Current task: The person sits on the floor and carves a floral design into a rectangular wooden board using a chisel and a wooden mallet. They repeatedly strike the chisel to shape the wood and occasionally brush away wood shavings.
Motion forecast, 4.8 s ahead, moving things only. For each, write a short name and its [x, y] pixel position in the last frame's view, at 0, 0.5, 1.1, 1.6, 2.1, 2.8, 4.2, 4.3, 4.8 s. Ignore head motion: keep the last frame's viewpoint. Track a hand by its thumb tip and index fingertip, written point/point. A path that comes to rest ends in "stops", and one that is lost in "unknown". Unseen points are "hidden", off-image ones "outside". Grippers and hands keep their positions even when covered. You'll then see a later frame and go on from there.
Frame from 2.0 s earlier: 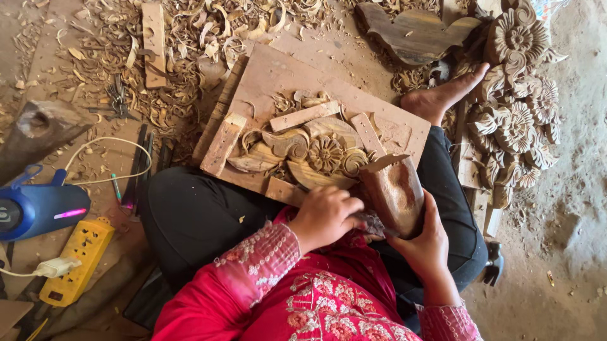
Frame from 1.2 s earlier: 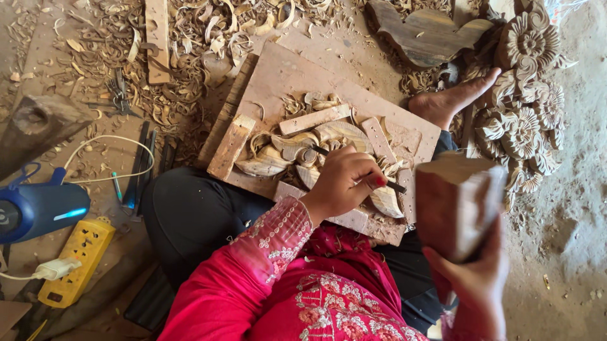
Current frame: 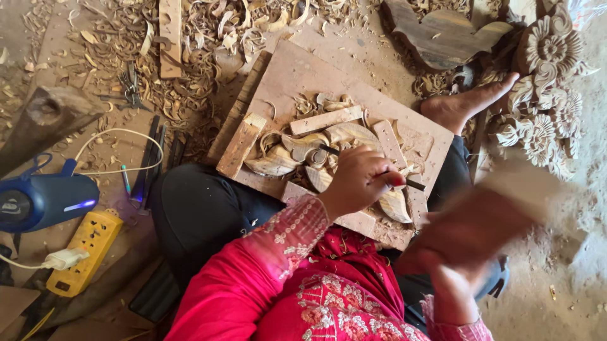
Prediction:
wooden mallet: [479, 223] [490, 193] [472, 113] [429, 105] [435, 140] [403, 182] [486, 78] [415, 76] [467, 72]
dark thin chisel: [372, 167] [370, 154] [368, 120] [357, 110] [353, 126] [293, 112] [350, 100] [341, 101] [338, 97]
left hand: [405, 183]/[388, 181] [407, 162]/[385, 164] [390, 112]/[383, 119] [378, 99]/[375, 105] [366, 118]/[362, 121] [302, 129]/[298, 123] [331, 134]/[328, 120] [331, 132]/[324, 120] [323, 129]/[319, 120]
right hand: [422, 255]/[496, 212] [453, 218]/[496, 174] [452, 147]/[480, 84] [433, 129]/[452, 70] [433, 167]/[450, 104] [390, 217]/[438, 175] [446, 108]/[546, 77] [438, 101]/[523, 63] [430, 93]/[517, 43]

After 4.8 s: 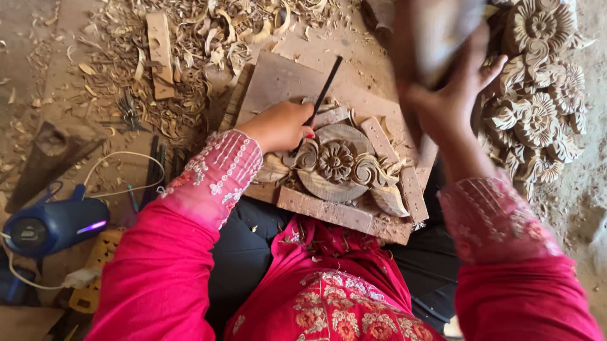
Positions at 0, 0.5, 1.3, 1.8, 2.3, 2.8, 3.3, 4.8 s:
wooden mallet: [436, 57] [440, 55] [417, 85] [397, 132] [414, 174] [417, 173] [420, 172] [382, 112]
dark thin chisel: [320, 100] [325, 107] [333, 118] [336, 140] [340, 168] [345, 203] [324, 160] [310, 133]
left hand: [310, 134]/[305, 126] [310, 137]/[310, 125] [314, 138]/[316, 130] [305, 136]/[304, 132] [283, 180]/[280, 157] [335, 197]/[353, 184] [349, 158]/[339, 165] [330, 112]/[327, 120]
right hand: [406, 83]/[478, 21] [410, 98]/[483, 46] [398, 130]/[447, 76] [391, 175]/[432, 122] [401, 207]/[452, 164] [397, 208]/[452, 170] [403, 204]/[454, 171] [384, 157]/[412, 99]

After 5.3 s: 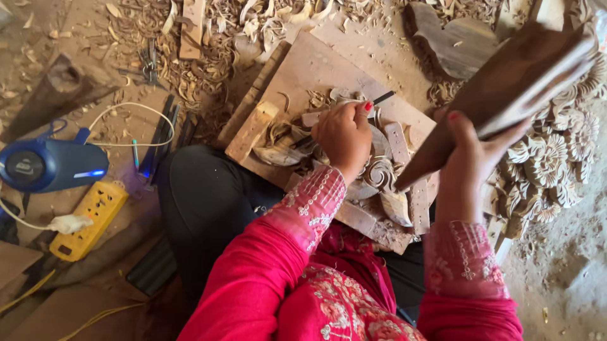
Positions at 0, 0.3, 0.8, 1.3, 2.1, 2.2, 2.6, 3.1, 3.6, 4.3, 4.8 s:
wooden mallet: [498, 99] [491, 97] [428, 100] [506, 101] [505, 137] [425, 163] [425, 178] [476, 193] [433, 216] [496, 275] [498, 315]
dark thin chisel: [346, 114] [345, 111] [342, 123] [337, 125] [342, 142] [337, 150] [337, 153] [331, 159] [331, 175] [409, 274] [473, 297]
left hand: [363, 106]/[359, 113] [357, 102]/[356, 107] [358, 108]/[357, 111] [356, 113]/[354, 119] [364, 131]/[362, 138] [367, 139]/[359, 150] [365, 145]/[358, 153] [359, 156]/[350, 165] [359, 177]/[342, 184] [418, 284]/[409, 278] [484, 325]/[480, 310]
right hand: [465, 126]/[532, 115] [453, 119]/[528, 106] [421, 146]/[456, 94] [465, 134]/[532, 120] [449, 174]/[476, 135] [435, 191]/[450, 147] [421, 214]/[442, 161] [448, 232]/[452, 177] [399, 252]/[440, 190] [463, 300]/[540, 279] [455, 315]/[515, 334]

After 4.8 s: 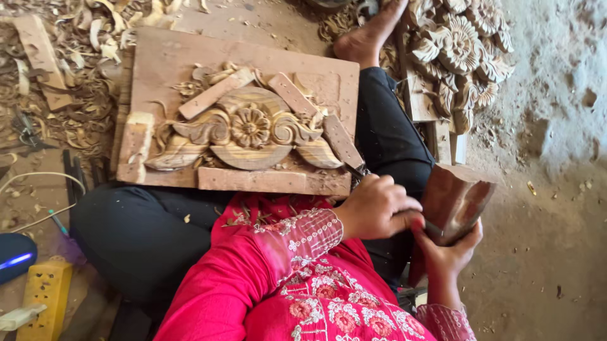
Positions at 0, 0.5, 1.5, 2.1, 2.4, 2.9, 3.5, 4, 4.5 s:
wooden mallet: [453, 208] [451, 204] [451, 203] [529, 252] [519, 237] [516, 258] [421, 233] [410, 250] [517, 310]
dark thin chisel: [403, 205] [392, 173] [393, 169] [391, 181] [386, 180] [380, 190] [365, 189] [356, 194] [357, 197]
left hand: [419, 225]/[415, 213] [419, 180]/[407, 180] [420, 173]/[408, 176] [419, 196]/[403, 196] [416, 194]/[396, 194] [410, 199]/[390, 199] [395, 207]/[375, 202] [380, 201]/[361, 209] [377, 193]/[357, 203]
right hand: [417, 228]/[475, 217] [414, 224]/[476, 215] [416, 226]/[476, 215] [442, 257]/[512, 217] [484, 265]/[507, 222] [418, 270]/[489, 235] [392, 274]/[453, 238] [390, 292]/[450, 258] [386, 270]/[440, 239]

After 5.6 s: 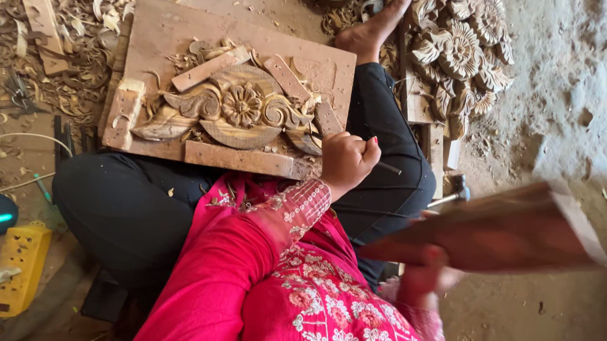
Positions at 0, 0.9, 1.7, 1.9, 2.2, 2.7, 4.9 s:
wooden mallet: [488, 235] [461, 201] [484, 209] [445, 193] [463, 193] [462, 184] hidden
left hand: [376, 141]/[359, 162] [385, 145]/[366, 159] [392, 170]/[371, 164] [393, 169]/[373, 163] [394, 161]/[373, 158] [389, 159]/[369, 155] [116, 167]/[113, 169]
right hand: [447, 246]/[450, 206] [436, 222]/[458, 194] [450, 231]/[500, 210] [418, 219]/[475, 181] [429, 214]/[451, 181] [430, 211]/[459, 169] unknown

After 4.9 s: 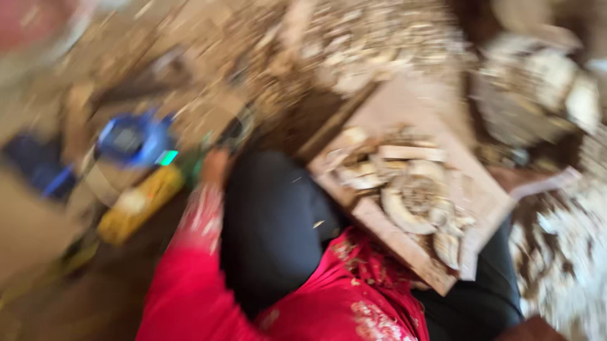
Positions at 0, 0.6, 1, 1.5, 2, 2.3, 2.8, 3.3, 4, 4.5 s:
wooden mallet: hidden outside outside outside outside outside [516, 340] outside outside outside
silver steel chisel: hidden hidden hidden [382, 218] [381, 224] [388, 228] [423, 254] [424, 250] [447, 250] [425, 256]
left hand: [239, 147]/[235, 146] [347, 140]/[343, 138] [330, 171]/[329, 168] [395, 225]/[390, 220] [395, 230]/[390, 224] [403, 234]/[399, 228] [438, 253]/[438, 249] [441, 251]/[437, 248] [436, 259]/[438, 255] [441, 264]/[449, 261]

